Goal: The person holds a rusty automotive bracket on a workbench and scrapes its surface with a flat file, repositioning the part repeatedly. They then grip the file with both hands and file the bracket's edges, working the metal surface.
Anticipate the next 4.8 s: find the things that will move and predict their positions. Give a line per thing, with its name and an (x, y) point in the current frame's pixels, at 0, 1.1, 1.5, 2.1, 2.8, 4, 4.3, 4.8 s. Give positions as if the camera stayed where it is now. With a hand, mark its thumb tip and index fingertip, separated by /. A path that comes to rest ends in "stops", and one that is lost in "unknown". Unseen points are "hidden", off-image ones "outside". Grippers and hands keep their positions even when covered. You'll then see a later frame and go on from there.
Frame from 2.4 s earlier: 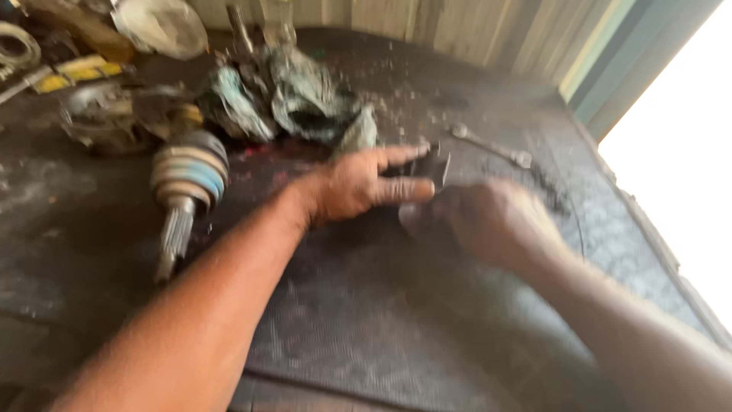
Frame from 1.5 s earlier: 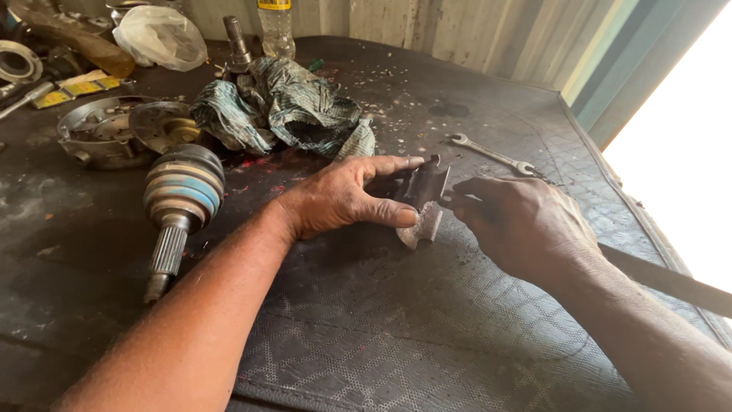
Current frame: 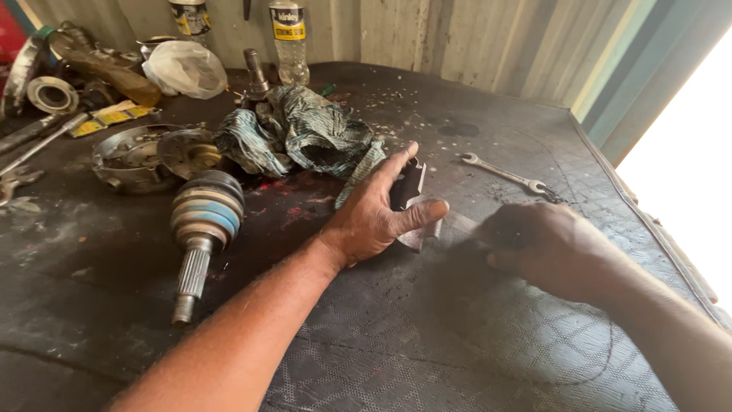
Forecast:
rusty curved metal bracket: (412, 200) (416, 216) (424, 218) (402, 210) (401, 202) (410, 214) (404, 228) (401, 240)
long flat metal file: (460, 227) (633, 305) (636, 301) (638, 314) (430, 187) (496, 180) (470, 193) (491, 187)
left hand: (440, 211)/(413, 145) (412, 161)/(419, 165) (429, 174)/(423, 165) (393, 154)/(408, 161) (376, 149)/(401, 162) (382, 144)/(433, 176) (400, 159)/(433, 188) (407, 182)/(427, 200)
right hand: (484, 256)/(476, 227) (455, 223)/(450, 193) (462, 224)/(446, 193) (448, 236)/(439, 194) (450, 214)/(444, 175) (507, 200)/(512, 179) (484, 215)/(492, 189) (499, 206)/(507, 182)

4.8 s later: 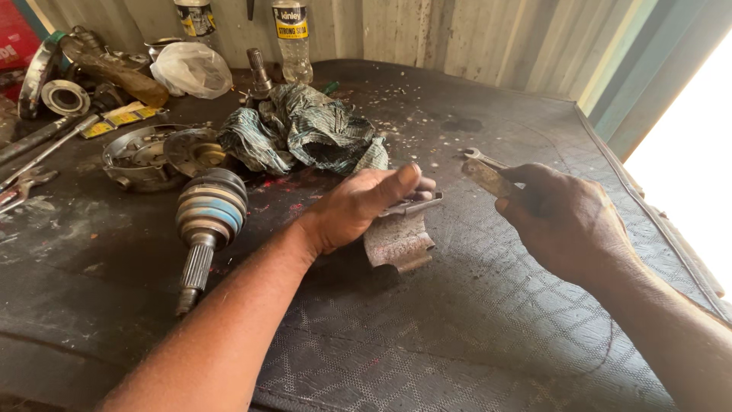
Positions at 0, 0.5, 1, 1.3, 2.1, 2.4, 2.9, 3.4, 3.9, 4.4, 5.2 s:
rusty curved metal bracket: (400, 233) (405, 238) (407, 229) (409, 229) (407, 225) (407, 222) (407, 223) (409, 214) (424, 227) stops
long flat metal file: (492, 181) (484, 192) (610, 272) (581, 275) (576, 285) (562, 279) (565, 283) (580, 261) (572, 253) (567, 255) (561, 243)
left hand: (403, 176)/(427, 195) (416, 178)/(436, 195) (426, 180)/(426, 182) (423, 183)/(425, 180) (411, 180)/(424, 176) (413, 178)/(427, 178) (411, 179)/(425, 178) (405, 172)/(420, 169) (422, 181)/(435, 177) (422, 182)/(437, 181) (417, 184)/(434, 183)
right hand: (499, 200)/(508, 176) (490, 216)/(499, 185) (453, 218)/(462, 210) (438, 219)/(426, 207) (433, 249)/(418, 230) (435, 249)/(417, 226) (427, 262)/(417, 241) (444, 218)/(453, 211) (444, 222)/(458, 220) (441, 225)/(447, 222) (443, 245)/(451, 250)

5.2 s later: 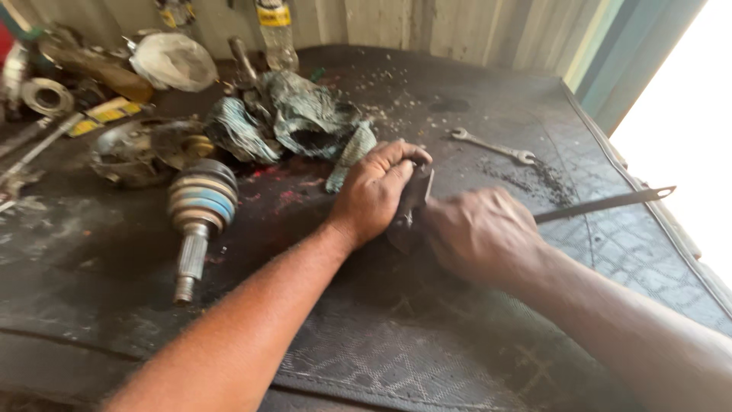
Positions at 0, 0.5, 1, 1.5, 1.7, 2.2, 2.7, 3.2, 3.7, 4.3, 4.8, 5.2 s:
rusty curved metal bracket: (411, 209) (411, 210) (413, 209) (411, 209) (413, 210) (406, 210) (406, 210) (406, 210) (368, 130) (240, 85) (258, 97) (268, 102)
long flat metal file: (549, 216) (550, 220) (560, 224) (559, 226) (567, 227) (510, 130) (653, 150) (589, 124) (540, 79) (441, 256) (507, 211) (494, 222)
left hand: (407, 166)/(423, 164) (407, 166)/(424, 162) (406, 166)/(423, 161) (404, 164)/(422, 161) (406, 165)/(420, 163) (382, 147)/(384, 140) (376, 153)/(377, 144) (398, 159)/(402, 147) (335, 125)/(363, 81) (139, 60)/(238, 45) (170, 64)/(243, 56) (183, 62)/(257, 61)
right hand: (435, 225)/(443, 229) (435, 212)/(445, 219) (432, 199)/(442, 200) (433, 216)/(439, 216) (440, 196)/(450, 197) (490, 137)/(495, 121) (614, 152)/(593, 149) (586, 141)/(551, 125) (518, 140)/(505, 142) (464, 263)/(451, 257) (506, 233)/(501, 226) (492, 226)/(485, 218)

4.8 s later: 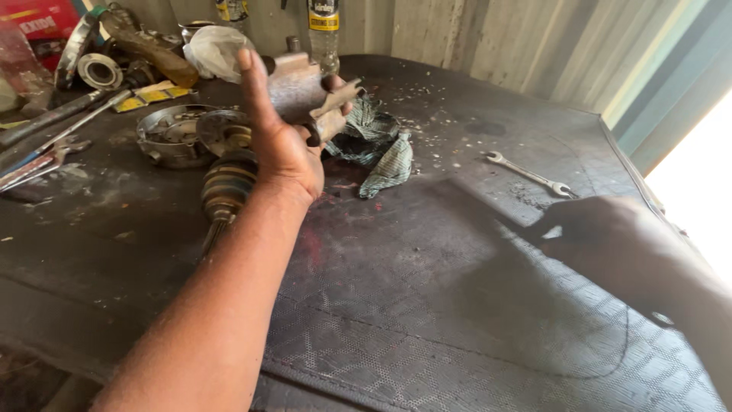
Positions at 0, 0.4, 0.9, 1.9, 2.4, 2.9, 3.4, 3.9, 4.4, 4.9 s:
rusty curved metal bracket: (309, 96) (318, 103) (394, 154) (446, 222) (450, 227) (449, 222) (448, 226) (444, 224) stops
long flat metal file: (538, 240) (522, 250) (555, 226) (635, 150) (622, 154) (562, 164) (629, 155) (603, 157) (621, 161) (576, 145)
left hand: (239, 55)/(301, 55) (251, 55)/(314, 62) (368, 118)/(409, 116) (438, 268)/(450, 175) (434, 268)/(461, 183) (431, 272)/(468, 180) (429, 270)/(463, 180) stops
right hand: (535, 262)/(529, 254) (520, 253)/(513, 244) (544, 225)/(541, 212) (543, 194)/(540, 189) (533, 184)/(530, 178) (514, 209)/(509, 201) (526, 185)/(521, 180) (514, 188)/(511, 188) (529, 183)/(522, 177) (499, 193)/(495, 185)

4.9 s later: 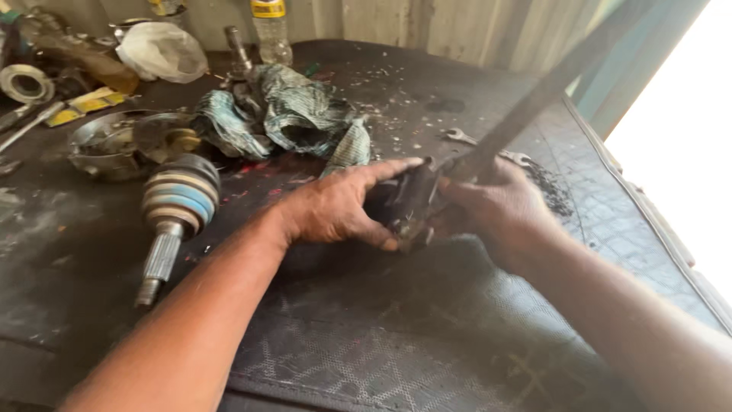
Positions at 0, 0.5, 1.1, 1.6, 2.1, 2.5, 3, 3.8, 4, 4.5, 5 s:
rusty curved metal bracket: (407, 204) (413, 190) (414, 193) (414, 199) (408, 200) (408, 198) (411, 201) (415, 193) (416, 192) (417, 188) (400, 177)
long flat metal file: (528, 112) (512, 128) (508, 136) (581, 129) (559, 128) (561, 128) (589, 124) (541, 126) (552, 138) (586, 119) (585, 113)
left hand: (396, 252)/(420, 159) (400, 244)/(410, 149) (396, 242)/(413, 154) (399, 246)/(418, 157) (394, 246)/(412, 158) (393, 244)/(411, 160) (395, 245)/(415, 164) (400, 239)/(408, 165) (401, 232)/(407, 172) (399, 226)/(398, 168) (392, 202)/(381, 149)
right hand: (458, 170)/(455, 161) (450, 186)/(447, 184) (477, 152)/(466, 158) (526, 144)/(519, 140) (511, 149)/(504, 146) (512, 142)/(507, 139) (502, 148)/(497, 155) (508, 162)/(502, 155) (506, 152)/(498, 158) (540, 115)/(530, 118) (516, 137)/(514, 127)

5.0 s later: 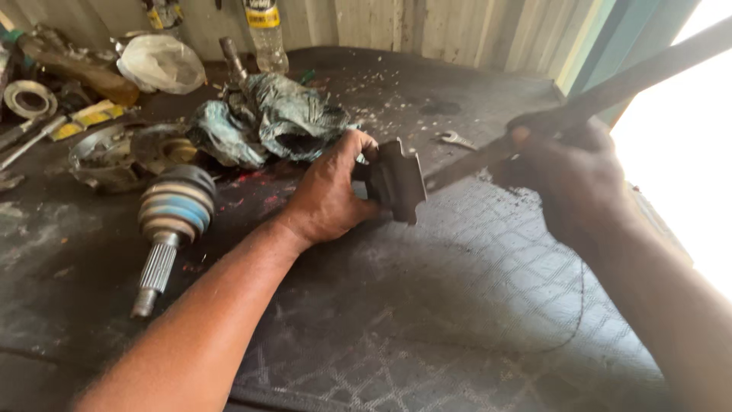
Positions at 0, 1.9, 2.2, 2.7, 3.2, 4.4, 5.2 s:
rusty curved metal bracket: (396, 181) (370, 211) (357, 221) (365, 226) (365, 214) (376, 220) (370, 212)
long flat metal file: (578, 111) (468, 82) (443, 88) (537, 102) (485, 84) (497, 104) (457, 69)
left hand: (389, 205)/(376, 153) (367, 164)/(376, 153) (355, 167)/(364, 157) (362, 169)/(372, 159) (364, 167)/(377, 161) stops
right hand: (509, 137)/(508, 127) (409, 95)/(420, 87) (412, 121)/(400, 139) (416, 127)/(417, 136) (443, 82)/(439, 124) (465, 72)/(442, 128) (429, 46)/(407, 99)

